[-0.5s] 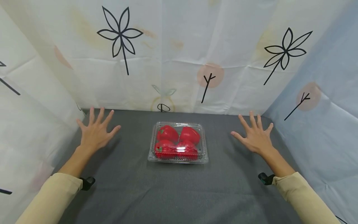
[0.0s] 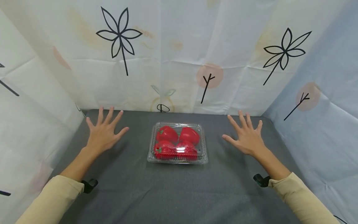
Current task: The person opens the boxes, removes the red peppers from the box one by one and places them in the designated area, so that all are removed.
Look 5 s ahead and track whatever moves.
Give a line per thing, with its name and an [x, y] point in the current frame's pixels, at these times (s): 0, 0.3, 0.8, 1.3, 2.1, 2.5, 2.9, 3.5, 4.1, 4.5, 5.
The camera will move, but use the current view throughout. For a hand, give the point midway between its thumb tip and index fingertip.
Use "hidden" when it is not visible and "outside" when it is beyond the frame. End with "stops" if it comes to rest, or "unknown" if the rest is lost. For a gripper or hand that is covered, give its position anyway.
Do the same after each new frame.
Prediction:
left hand: [123, 120] [129, 121] [136, 125] [144, 130] [151, 139] [151, 140] [151, 142] [150, 144] [147, 150] stops
right hand: [226, 126] [218, 129] [210, 133] [198, 142] [180, 161] [175, 165] [171, 167] [167, 166] [166, 165] stops

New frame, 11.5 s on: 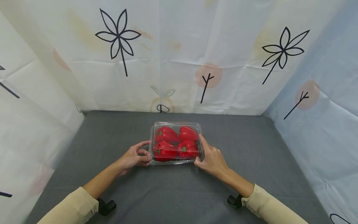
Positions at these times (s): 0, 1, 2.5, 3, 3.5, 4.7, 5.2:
clear plastic clamshell box: [177, 143] [176, 144] [178, 148] [178, 150] stops
left hand: [150, 150] [149, 151] [150, 157] [150, 158] stops
right hand: [199, 147] [200, 147] [204, 111] [202, 115] [201, 120] [195, 147] [191, 157]

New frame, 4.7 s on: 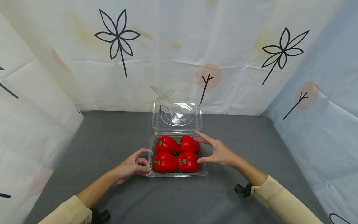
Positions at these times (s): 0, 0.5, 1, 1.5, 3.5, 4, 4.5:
red bell pepper: [189, 162] [189, 162] [188, 162] [187, 161] [217, 134] [226, 130] [234, 130]
right hand: [195, 147] [191, 158] [189, 160] [189, 158] [219, 133] [229, 129] [236, 128]

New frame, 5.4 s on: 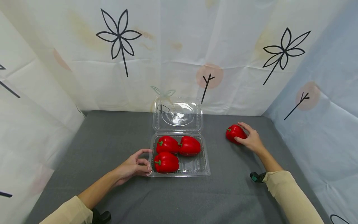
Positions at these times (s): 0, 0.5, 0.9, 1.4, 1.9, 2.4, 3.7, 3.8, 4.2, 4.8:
red bell pepper: [190, 146] [190, 146] [190, 146] [190, 146] [190, 146] [189, 146] [206, 131] [210, 128] [218, 126] [218, 131]
right hand: [237, 131] [225, 126] [206, 131] [192, 140] [187, 144] [187, 145] [207, 131] [211, 128] [219, 124] [218, 128]

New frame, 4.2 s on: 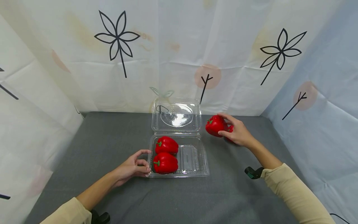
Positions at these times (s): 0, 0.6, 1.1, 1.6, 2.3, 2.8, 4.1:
red bell pepper: [216, 126] [216, 131] [215, 134] stops
right hand: [218, 124] [217, 128] [215, 130] [214, 130] [200, 128] [177, 151] [164, 164]

